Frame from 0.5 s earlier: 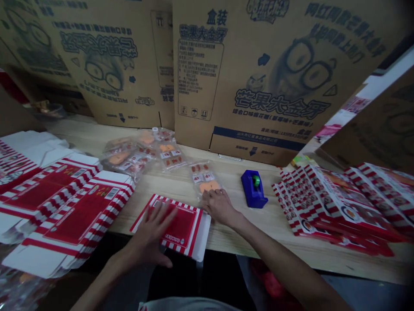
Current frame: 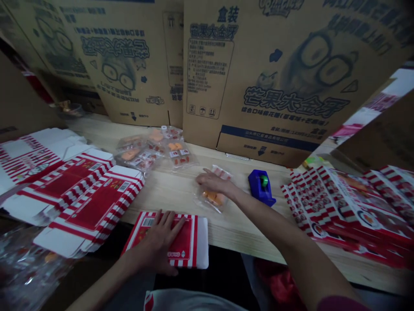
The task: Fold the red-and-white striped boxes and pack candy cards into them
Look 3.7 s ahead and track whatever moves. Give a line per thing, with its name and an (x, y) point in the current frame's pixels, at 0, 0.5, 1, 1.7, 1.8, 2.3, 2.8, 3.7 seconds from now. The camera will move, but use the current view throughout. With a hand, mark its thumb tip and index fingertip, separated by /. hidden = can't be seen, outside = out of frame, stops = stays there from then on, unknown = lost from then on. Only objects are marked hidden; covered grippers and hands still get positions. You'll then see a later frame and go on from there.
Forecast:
red-and-white striped box: (166, 239) (168, 225) (182, 223) (202, 234) (213, 245) (216, 284) (213, 291) (212, 291)
candy card in clear wrapper: (219, 194) (229, 215) (226, 222) hidden hidden hidden hidden hidden
left hand: (169, 271)/(183, 218) (182, 244)/(179, 204) (196, 250)/(198, 206) (217, 242)/(196, 200) (213, 240)/(198, 205) (212, 247)/(209, 238) (205, 243)/(203, 239) (204, 244)/(205, 239)

